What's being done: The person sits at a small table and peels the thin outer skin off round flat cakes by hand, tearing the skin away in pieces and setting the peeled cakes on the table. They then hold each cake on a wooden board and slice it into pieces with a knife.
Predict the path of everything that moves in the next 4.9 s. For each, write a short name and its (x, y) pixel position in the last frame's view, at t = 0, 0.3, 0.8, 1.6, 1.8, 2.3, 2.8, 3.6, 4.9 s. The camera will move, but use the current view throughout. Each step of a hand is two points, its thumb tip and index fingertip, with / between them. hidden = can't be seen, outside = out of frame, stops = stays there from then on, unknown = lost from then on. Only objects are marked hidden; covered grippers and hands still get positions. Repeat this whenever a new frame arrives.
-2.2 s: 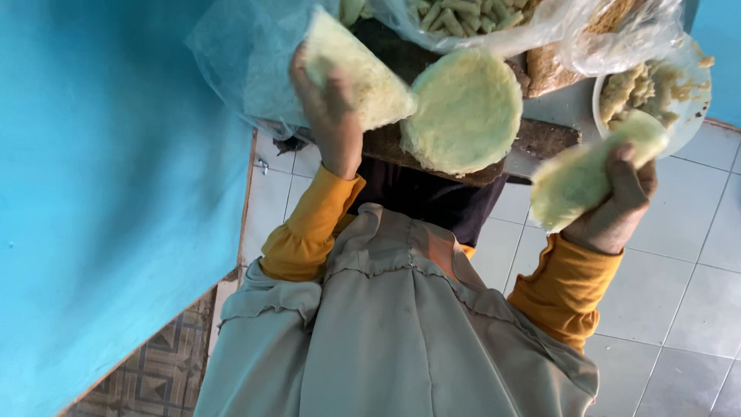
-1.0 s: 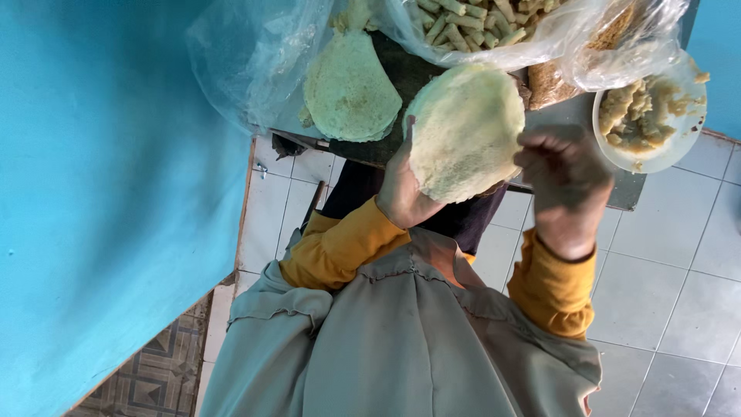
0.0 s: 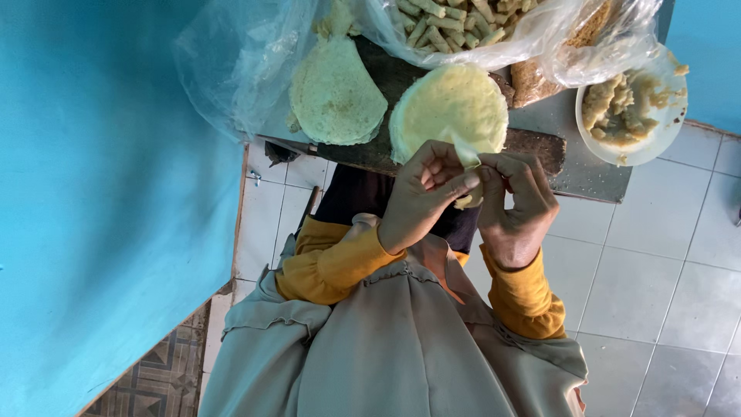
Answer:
thin round pale yellow wrapper: (467, 166) (464, 161) (453, 168) (456, 177) (457, 173) (460, 173) (460, 173) (461, 172) (448, 194)
left hand: (468, 178)/(461, 161) (460, 176)/(463, 174) (453, 195)/(456, 195) (446, 188)/(450, 190) (452, 198)/(451, 196) (454, 197)/(450, 199) (455, 195)/(447, 194) (459, 202)/(450, 172) (447, 190)/(454, 168)
right hand: (492, 165)/(491, 158) (484, 171)/(484, 164) (480, 190)/(479, 182) (478, 190)/(476, 186) (476, 196)/(475, 188) (475, 196)/(474, 188) (478, 198)/(478, 191) (471, 194)/(480, 187) (463, 200)/(476, 177)

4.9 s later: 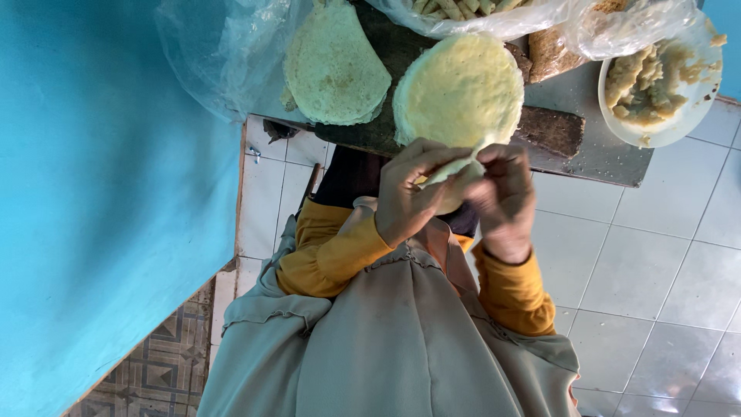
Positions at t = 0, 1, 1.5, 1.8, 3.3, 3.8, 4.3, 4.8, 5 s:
thin round pale yellow wrapper: (454, 176) (469, 188) (477, 185) (482, 174) (605, 161) (469, 83) (467, 97) (460, 83) (460, 83)
thin round pale yellow wrapper: hidden hidden hidden hidden (350, 172) (365, 175) (384, 178) (411, 183) (437, 167)
left hand: (453, 172)/(461, 148) (444, 169)/(458, 158) (453, 169)/(456, 163) (450, 172)/(456, 166) (345, 149)/(353, 138) (428, 152)/(429, 121) (437, 153)/(432, 147) (442, 146)/(443, 132) (438, 147)/(441, 125)
right hand: (469, 182)/(484, 158) (467, 185)/(487, 167) (507, 167)/(508, 169) (477, 195)/(494, 165) (622, 135)/(629, 124) (506, 91)/(513, 63) (509, 96)/(523, 61) (456, 183)/(450, 148) (500, 152)/(499, 145)

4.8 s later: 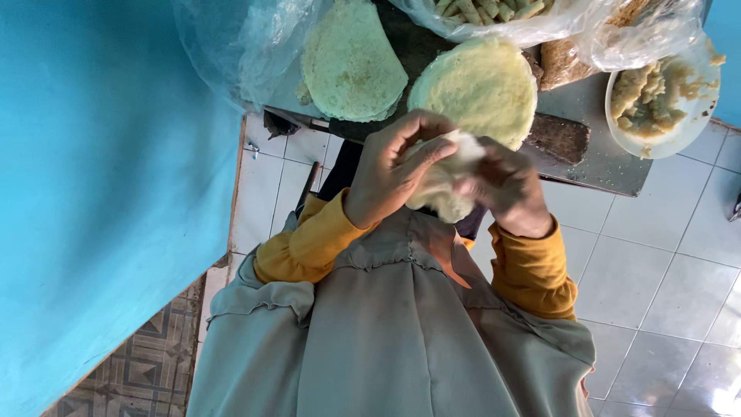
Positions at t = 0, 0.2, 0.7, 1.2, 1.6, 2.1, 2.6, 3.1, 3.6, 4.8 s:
thin round pale wrapper with browned specks: (353, 65) (353, 65) (353, 65) (353, 65) (353, 65) (389, 74) (483, 132) (476, 135) (460, 136) (468, 175)
thin round pale yellow wrapper: (446, 176) (468, 164) (518, 71) (489, 97) (484, 79) stops
left hand: (451, 148)/(452, 134) (448, 149)/(450, 127) (473, 85)/(482, 77) (438, 148)/(444, 137) (363, 57)/(352, 26) (364, 40)/(364, 35) (406, 83)/(416, 62) (444, 148)/(445, 142) (451, 158)/(449, 133) (436, 159)/(444, 143)
right hand: (462, 185)/(458, 151) (506, 157)/(505, 150) (546, 101)/(545, 94) (512, 147)/(500, 134) (471, 149)/(469, 110) (471, 139)/(478, 98) (521, 91)/(517, 84) (501, 107)/(533, 73) (481, 144)/(480, 140) (487, 132)/(492, 131)

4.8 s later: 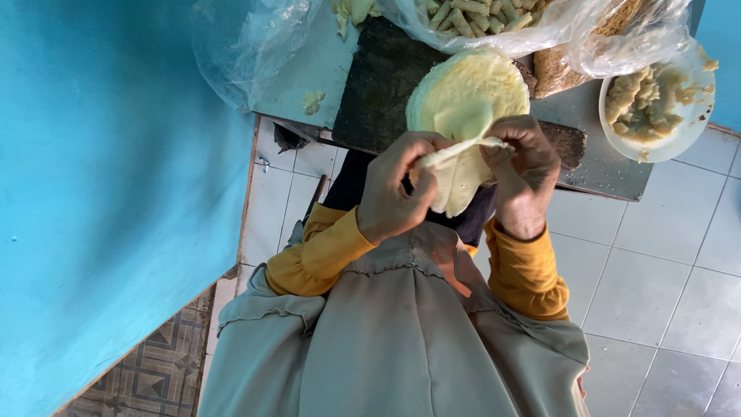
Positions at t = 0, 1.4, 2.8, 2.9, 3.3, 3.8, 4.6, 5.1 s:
thin round pale wrapper with browned specks: (457, 168) (442, 172) (403, 161) (408, 160) (416, 168) (425, 178) (484, 151) (425, 178)
thin round pale yellow wrapper: hidden (482, 173) (464, 95) (466, 95) (469, 104) (471, 94) stops
left hand: (437, 165)/(444, 150) (427, 151)/(435, 146) (416, 153)/(423, 116) (428, 163)/(437, 122) (433, 165)/(433, 148) (444, 168)/(439, 155) (427, 151)/(437, 160) (435, 175)/(442, 175)
right hand: (487, 140)/(491, 139) (491, 139)/(493, 136) (511, 83)/(508, 70) (505, 91)/(510, 69) (506, 114)/(522, 83) (496, 148)/(518, 121) (533, 129)/(538, 122) (470, 183)/(477, 167)

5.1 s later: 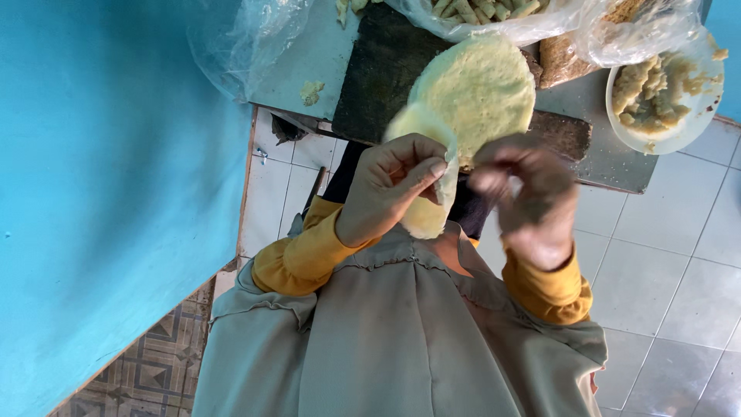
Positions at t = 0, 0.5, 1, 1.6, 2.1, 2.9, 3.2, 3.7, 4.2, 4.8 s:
thin round pale wrapper with browned specks: (431, 174) (454, 165) (446, 158) (446, 159) (442, 179) (459, 174) (443, 169) (449, 158) (448, 152) (456, 152)
left hand: (437, 168)/(445, 168) (445, 171)/(444, 163) (421, 164)/(428, 162) (424, 176)/(423, 165) (441, 197)/(430, 160) (403, 171)/(411, 159) (436, 167)/(434, 157) (419, 154)/(424, 150) (456, 189)/(430, 141) (452, 177)/(430, 143)
right hand: (473, 176)/(481, 160) (484, 161)/(477, 160) (472, 167)/(477, 158) (453, 182)/(469, 151) (453, 181)/(455, 174) (498, 166)/(496, 149) (484, 182)/(477, 156) (483, 152)/(471, 146) (483, 151)/(474, 162) (485, 157)/(476, 166)

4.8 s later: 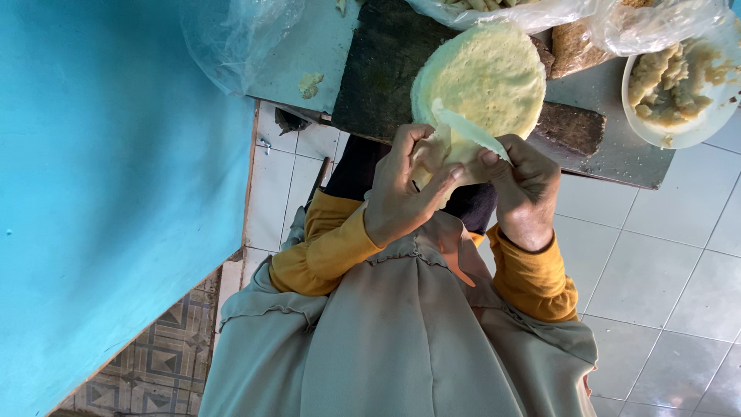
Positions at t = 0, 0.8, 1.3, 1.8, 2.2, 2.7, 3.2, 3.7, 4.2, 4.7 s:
thin round pale wrapper with browned specks: (461, 145) (464, 158) (465, 159) (464, 159) (467, 159) (479, 144) (487, 136) (490, 149) (499, 146) (493, 152)
left hand: (457, 171)/(435, 136) (439, 186)/(460, 181) (439, 190)/(459, 182) (439, 188)/(461, 180) (444, 188)/(459, 174) (459, 173)/(466, 161) (465, 160)/(470, 148) (375, 104)/(374, 103) (482, 137)/(465, 109) (481, 124)/(481, 110)
right hand: (492, 151)/(482, 159) (500, 147)/(484, 158) (497, 146)/(482, 163) (495, 148)/(481, 161) (498, 142)/(485, 159) (511, 127)/(496, 143) (517, 116)/(500, 124) (539, 112)/(523, 122) (533, 112)/(520, 116) (507, 133)/(510, 111)

